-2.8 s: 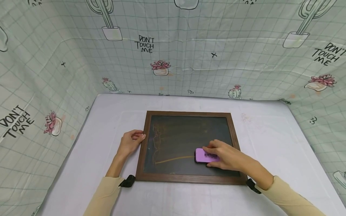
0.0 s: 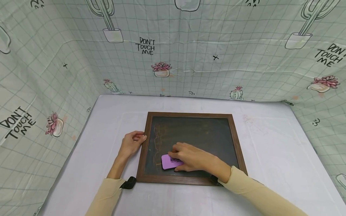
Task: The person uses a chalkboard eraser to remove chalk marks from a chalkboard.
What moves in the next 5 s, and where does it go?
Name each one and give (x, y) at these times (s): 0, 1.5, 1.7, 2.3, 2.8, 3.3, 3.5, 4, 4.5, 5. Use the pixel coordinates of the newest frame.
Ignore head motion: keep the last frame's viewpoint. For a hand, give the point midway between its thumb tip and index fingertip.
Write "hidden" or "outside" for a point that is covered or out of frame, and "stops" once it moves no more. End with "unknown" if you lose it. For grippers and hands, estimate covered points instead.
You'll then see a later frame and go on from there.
purple chalkboard eraser: (174, 161) (174, 162) (177, 162) (188, 160) (198, 159) (206, 158) (209, 158) (213, 157) (217, 150) (222, 139)
right hand: (173, 162) (174, 163) (176, 163) (188, 161) (197, 159) (205, 158) (207, 158) (212, 158) (215, 151) (221, 140)

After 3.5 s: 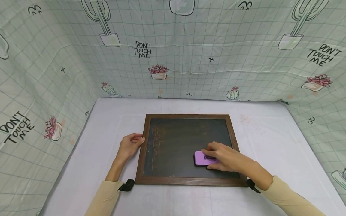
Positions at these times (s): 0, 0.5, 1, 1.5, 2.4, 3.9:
purple chalkboard eraser: (207, 158) (211, 157) (214, 150) (219, 139) (231, 124) (253, 121)
right hand: (205, 158) (210, 158) (213, 151) (218, 140) (230, 126) (252, 120)

